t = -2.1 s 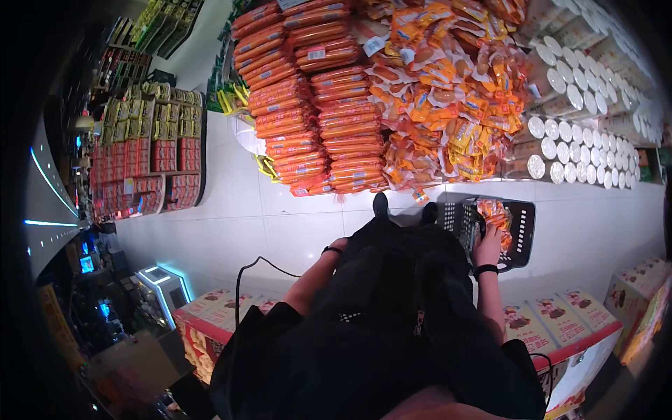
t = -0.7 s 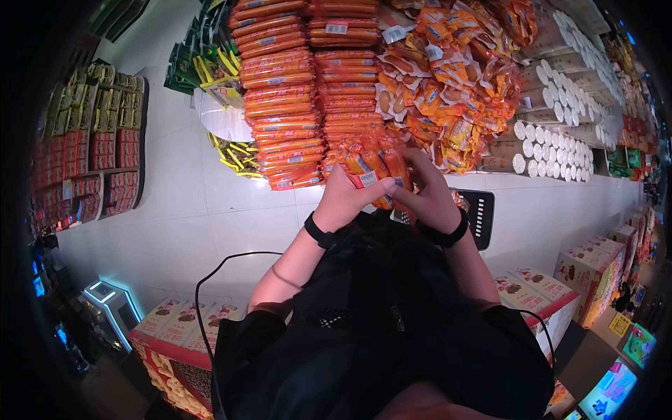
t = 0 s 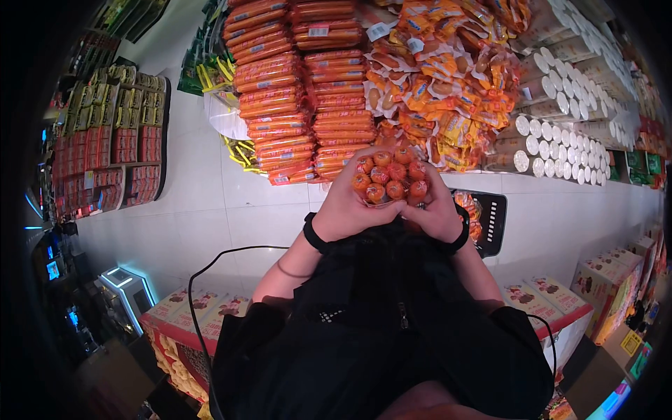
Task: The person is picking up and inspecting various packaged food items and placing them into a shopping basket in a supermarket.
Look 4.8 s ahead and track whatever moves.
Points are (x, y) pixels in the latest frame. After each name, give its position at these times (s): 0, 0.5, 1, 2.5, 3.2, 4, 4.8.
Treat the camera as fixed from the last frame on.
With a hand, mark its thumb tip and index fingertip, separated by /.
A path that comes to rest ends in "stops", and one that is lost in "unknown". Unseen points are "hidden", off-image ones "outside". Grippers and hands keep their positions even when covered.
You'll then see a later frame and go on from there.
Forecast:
orange sausage pack: (390, 176) (389, 187) (383, 195) (334, 165) (342, 98) hidden (279, 78)
orange sausage pack: (268, 72) (268, 72) (268, 72) (268, 72) (268, 72) (263, 69) (236, 140)
left hand: (402, 207)/(388, 149) (394, 220)/(386, 162) (386, 229)/(379, 171) (315, 151)/(331, 140) (300, 152)/(318, 137) (248, 176)/(261, 164) (225, 156)/(211, 129)
right hand: (399, 209)/(405, 164) (393, 219)/(400, 173) (390, 225)/(396, 181) (373, 202)/(378, 162) (354, 114)/(359, 88) (266, 86)/(267, 56) (244, 176)/(225, 127)

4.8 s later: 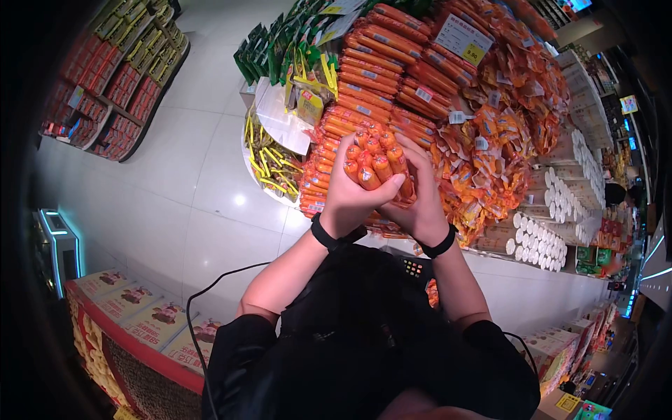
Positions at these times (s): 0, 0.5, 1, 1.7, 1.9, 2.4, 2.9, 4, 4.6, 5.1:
orange sausage pack: (377, 163) (359, 158) (371, 173) (403, 179) (426, 160) (418, 130) (411, 127) (417, 131) stops
orange sausage pack: hidden hidden hidden hidden hidden (363, 105) (363, 105) (348, 154) (337, 165) (340, 173)
left hand: (403, 180)/(382, 141) (338, 137)/(359, 128) (353, 146)/(376, 139) (412, 199)/(414, 180) (398, 210)/(401, 189) (351, 219)/(359, 209) (346, 218)/(357, 211) (363, 176)/(357, 147) (313, 154)/(342, 141) (336, 168)/(350, 155)
right hand: (373, 201)/(400, 149) (402, 196)/(396, 198) (408, 199)/(409, 207) (425, 196)/(421, 182) (444, 169)/(438, 163) (425, 139)/(439, 125) (407, 136)/(425, 119) (353, 176)/(370, 151) (369, 195)/(373, 201) (383, 195)/(377, 199)

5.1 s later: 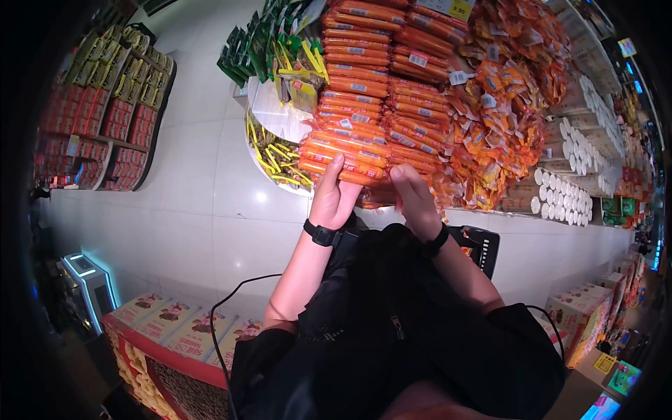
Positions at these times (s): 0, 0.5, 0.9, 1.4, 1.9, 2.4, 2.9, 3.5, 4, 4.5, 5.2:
black plastic shopping basket: (478, 251) (478, 251) (478, 251) (490, 257) (498, 268) (517, 273) (536, 270) (555, 278) (568, 273) (576, 257) (588, 232)
orange sausage pack: (344, 156) (359, 109) (359, 113) (359, 113) hidden hidden hidden hidden hidden hidden hidden
left hand: (336, 153)/(350, 137) (357, 129)/(363, 123) (358, 152)/(356, 146) (436, 202)/(436, 201) (520, 269)/(520, 265) (538, 274)/(537, 270) (555, 249)/(555, 242) (519, 241)/(515, 238) (535, 256)/(529, 251) (551, 242)/(547, 241) (564, 238)/(560, 238)
right hand: (392, 172)/(387, 177) (387, 117)/(396, 117) (420, 159)/(431, 144) (472, 273)/(485, 271) (475, 272)/(471, 275) (502, 266)/(500, 266) (523, 277)/(521, 279) (545, 286)/(543, 286) (559, 287)/(558, 287) (571, 280)/(570, 281) (590, 256)/(589, 257)

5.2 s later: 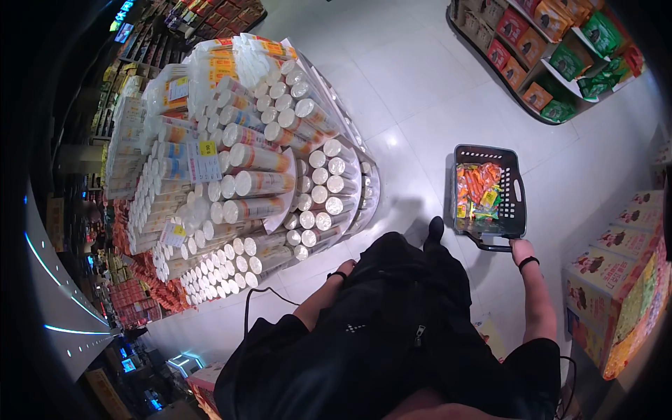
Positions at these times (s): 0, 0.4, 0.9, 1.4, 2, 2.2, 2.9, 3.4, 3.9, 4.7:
black plastic shopping basket: (487, 191) (477, 130) (430, 67) (388, 35) (344, 3) (331, 2) (298, 10) (276, 19) (275, 26) (276, 20)
left hand: (360, 265)/(357, 265) (374, 236)/(373, 237) (387, 178)/(386, 179) (386, 158)/(386, 160) (376, 104)/(381, 114) (370, 95)/(376, 103) (341, 78)/(347, 82) (336, 53)/(344, 57) (346, 51)/(347, 54) (271, 36)/(270, 40)
right hand: (514, 244)/(513, 247) (516, 173)/(516, 172) (480, 90)/(480, 91) (432, 40)/(432, 41) (363, 16)/(361, 13) (341, 14)/(347, 12) (323, 6)/(325, 3) (298, 15)/(298, 13) (291, 22)/(292, 21) (265, 46)/(262, 49)

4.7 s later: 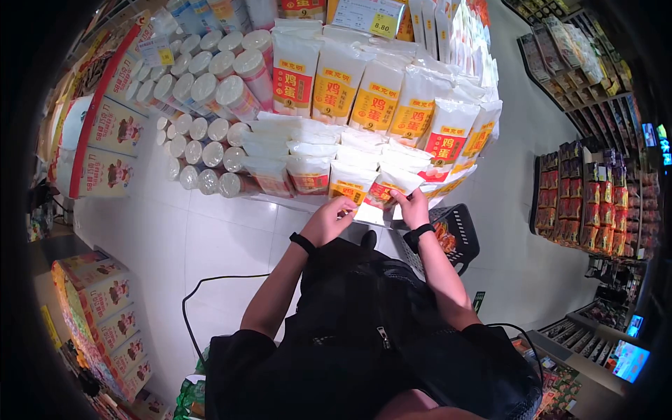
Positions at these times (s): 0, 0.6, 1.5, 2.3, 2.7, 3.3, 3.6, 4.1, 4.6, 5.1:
white and red egg noodle bag: (392, 187) (417, 226) (442, 230) (462, 217) (491, 229) (491, 230) (487, 237) (472, 225) (420, 224) (420, 233)
left hand: (353, 215)/(353, 209) (429, 204)/(428, 199) (440, 223)/(435, 222) (483, 248)/(484, 203) (468, 295)/(497, 249) (440, 259)/(443, 214) (446, 263)/(447, 239) (455, 262)/(456, 225) (418, 204)/(418, 198) (419, 219)/(422, 222)
right hand: (394, 193)/(400, 186) (419, 234)/(424, 213) (470, 225)/(458, 226) (464, 207)/(443, 202) (488, 210)/(465, 226) (498, 205)/(492, 214) (503, 204)/(499, 215) (471, 215)/(458, 215) (442, 220)/(431, 215) (425, 237)/(429, 221)

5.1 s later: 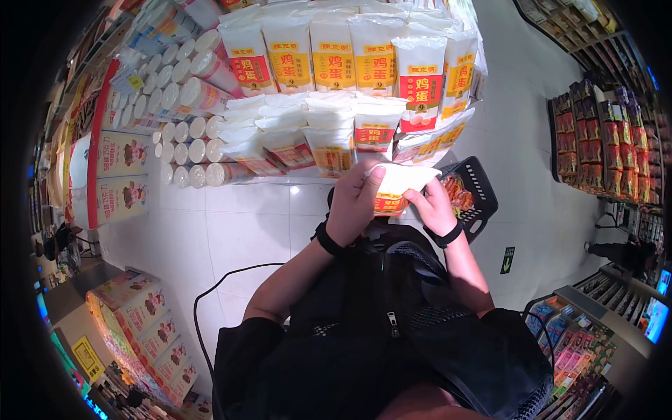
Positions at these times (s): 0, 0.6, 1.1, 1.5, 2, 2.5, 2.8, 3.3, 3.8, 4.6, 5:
black plastic shopping basket: (466, 197) (466, 197) (466, 197) (466, 193) (504, 210) (530, 187) (539, 152) (540, 86) (539, 52) outside outside
white and red egg noodle bag: (397, 187) (386, 148) (378, 141) (378, 141) (378, 141) (378, 141) (378, 141) hidden hidden hidden hidden
left hand: (379, 169)/(388, 174) (331, 191)/(330, 183) (300, 235)/(301, 239) (292, 252)/(291, 251) (350, 231)/(346, 228) (407, 216)/(403, 213) (423, 208)/(416, 207) (461, 172)/(455, 174) (489, 146)/(483, 151) (483, 54)/(479, 57) (478, 45)/(474, 50)
right hand: (405, 191)/(407, 173) (394, 151)/(395, 141) (404, 182)/(409, 181) (443, 231)/(451, 219) (455, 225)/(456, 225) (485, 205)/(485, 206) (507, 176)/(506, 177) (528, 116)/(527, 116) (528, 75)/(527, 75) (508, 22)/(508, 24) (497, 4)/(497, 5)

